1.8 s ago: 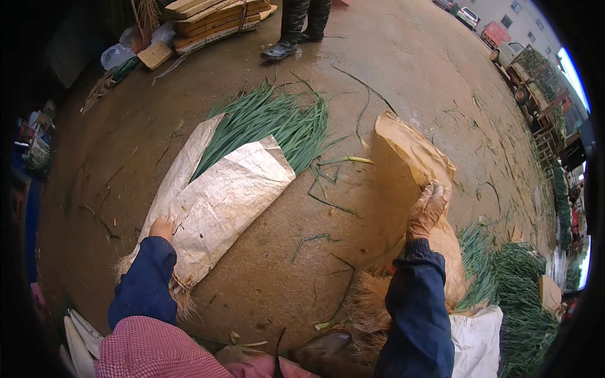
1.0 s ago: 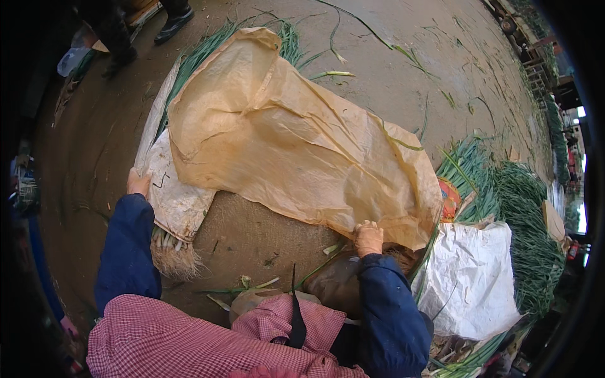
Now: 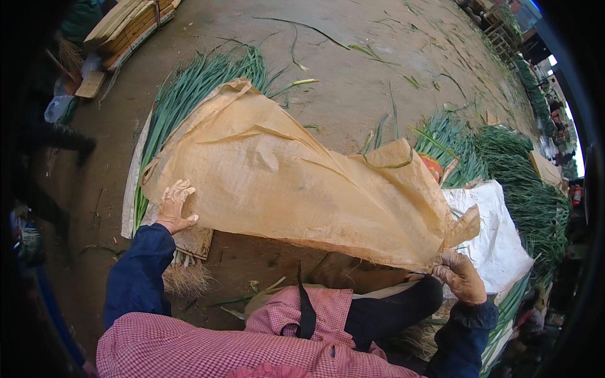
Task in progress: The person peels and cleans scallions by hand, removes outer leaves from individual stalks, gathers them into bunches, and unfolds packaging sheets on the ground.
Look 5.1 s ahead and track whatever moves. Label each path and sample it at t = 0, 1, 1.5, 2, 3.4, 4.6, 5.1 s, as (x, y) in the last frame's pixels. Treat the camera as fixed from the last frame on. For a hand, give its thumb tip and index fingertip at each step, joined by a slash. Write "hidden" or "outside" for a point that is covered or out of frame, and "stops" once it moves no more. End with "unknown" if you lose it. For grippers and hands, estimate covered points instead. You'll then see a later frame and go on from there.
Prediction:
tan packaging sheet: (298, 184) (264, 215) (317, 120) (349, 109) (438, 353) stops
white woven sack sheet: (492, 232) (492, 232) (492, 232) (492, 232) (477, 204) (444, 168) (444, 168)
left hand: (196, 222)/(192, 193) (98, 177)/(100, 185) (200, 54)/(196, 50) (62, 71)/(61, 65) (380, 242)/(391, 198) (381, 200)/(382, 195) (461, 332)/(462, 317)
right hand: (431, 270)/(429, 265) (511, 254)/(507, 256) (440, 118)/(442, 110) (528, 192)/(534, 182) (466, 214)/(468, 214) outside (451, 358)/(449, 359)

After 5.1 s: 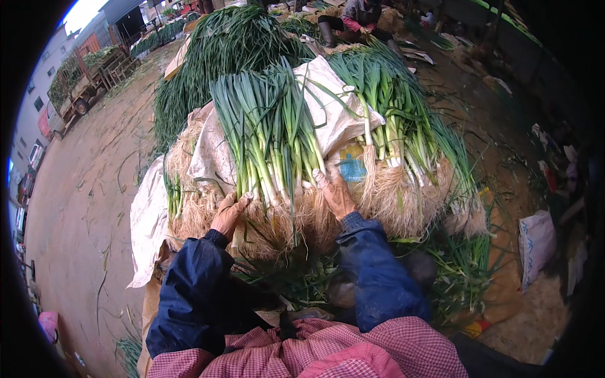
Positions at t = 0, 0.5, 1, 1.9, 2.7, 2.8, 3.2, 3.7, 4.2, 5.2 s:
bunch of scallions: (246, 151) (246, 151) (245, 167) (264, 195) (262, 191) (251, 192) (229, 211) (216, 200) (244, 201) (228, 195)
left hand: (247, 198)/(244, 192) (246, 200)/(247, 202) (257, 217)/(256, 213) (262, 250)/(266, 239) (274, 253)/(275, 242) (260, 251)/(262, 240) (238, 262)/(249, 269) (226, 246)/(245, 233) (273, 265)/(274, 251) (234, 250)/(237, 248)
right hand: (317, 174)/(332, 166) (288, 192)/(300, 183) (324, 180)/(327, 164) (292, 240)/(278, 245) (293, 263)/(291, 257) (306, 286)/(301, 283) (244, 218)/(241, 221) (302, 253)/(309, 243) (265, 239)/(269, 238) (305, 187)/(287, 183)

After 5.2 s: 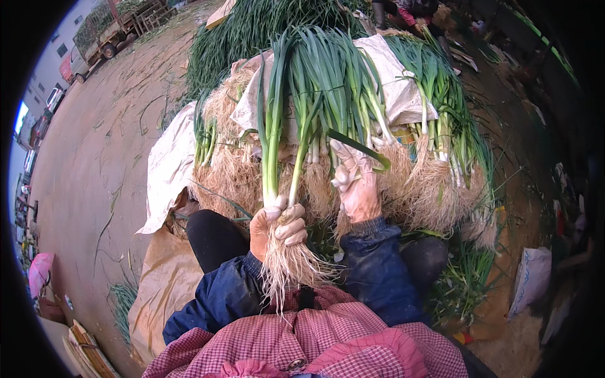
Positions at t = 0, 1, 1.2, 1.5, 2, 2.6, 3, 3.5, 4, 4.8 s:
bunch of scallions: (282, 151) (265, 152) (268, 154) (284, 159) (275, 164) (261, 166) (292, 166) (285, 167) (297, 168) (288, 164)
left hand: (278, 210)/(281, 209) (282, 206)/(279, 203) (284, 207)/(285, 203) (297, 218)/(297, 213) (281, 225)/(291, 218) (285, 224)/(285, 217) (314, 238)/(320, 229) (305, 229)/(313, 221) (313, 236)/(310, 222) (298, 233)/(304, 218)
right hand: (358, 160)/(340, 151) (316, 226)/(313, 219) (333, 244)/(334, 231) (310, 176)/(312, 177) (305, 198)/(297, 202) (345, 192)/(350, 192) (312, 171)/(306, 176) (362, 187)/(349, 181) (313, 239)/(320, 236) (345, 167)/(343, 165)

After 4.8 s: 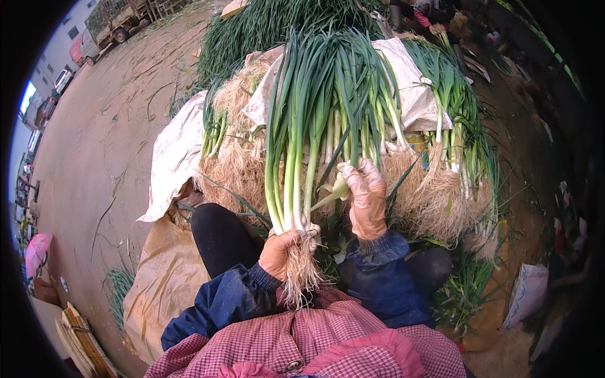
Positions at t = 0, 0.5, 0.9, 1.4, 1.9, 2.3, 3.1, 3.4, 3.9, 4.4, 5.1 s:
bunch of scallions: (295, 161) (299, 164) (303, 167) (305, 166) (308, 163) (316, 144) (317, 135) (317, 147) (288, 160) (297, 155) (263, 154)
left hand: (302, 235)/(309, 219) (298, 238)/(307, 223) (299, 237)/(313, 221) (300, 237)/(315, 222) (309, 223)/(314, 211) (316, 227)/(326, 228) (315, 223)/(323, 219) (319, 224)/(323, 212) (277, 233)/(307, 219) (311, 231)/(316, 217) (255, 246)/(281, 218)
right hand: (356, 168)/(353, 165) (331, 185)/(324, 190) (326, 185)/(315, 184) (330, 180)/(315, 177) (398, 244)/(391, 241) (328, 217)/(321, 225) (340, 268)/(346, 256) (334, 201)/(330, 197) (329, 147)/(346, 144) (328, 163)/(331, 165) (321, 168)/(336, 159)

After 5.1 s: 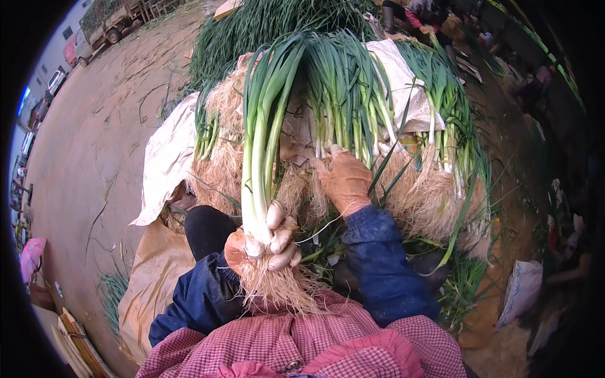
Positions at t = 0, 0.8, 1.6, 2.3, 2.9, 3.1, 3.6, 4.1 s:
bunch of scallions: (262, 156) (268, 163) (277, 165) (272, 169) (272, 157) (276, 163) (281, 167) (279, 167)
left hand: (254, 247)/(279, 219) (282, 236)/(292, 217) (294, 237)/(302, 217) (290, 241)/(302, 221) (289, 238)/(300, 219) (295, 236)/(301, 221) (296, 240)/(297, 220) (293, 235)/(294, 216)
right hand: (316, 171)/(331, 162) (317, 201)/(308, 202) (334, 261)/(330, 252) (313, 238)/(318, 242) (318, 175)/(331, 170) (304, 197)/(305, 199) (313, 192)/(316, 194) (327, 223)/(324, 213)

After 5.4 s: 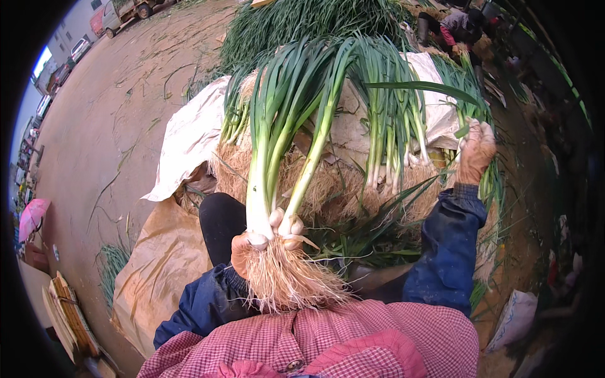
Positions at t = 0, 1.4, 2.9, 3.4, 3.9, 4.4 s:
bunch of scallions: (276, 156) (300, 164) (321, 162) (318, 168) (315, 164) (313, 164)
left hand: (262, 241)/(280, 219) (288, 238)/(319, 207) (313, 231)/(331, 219) (307, 239)/(333, 223) (301, 237)/(329, 223) (294, 235)/(330, 217)
right hand: (478, 128)/(473, 127) (330, 197)/(322, 205) (358, 164)/(361, 170) (349, 185)/(351, 187) (360, 208)/(351, 206) (368, 206)/(363, 201)

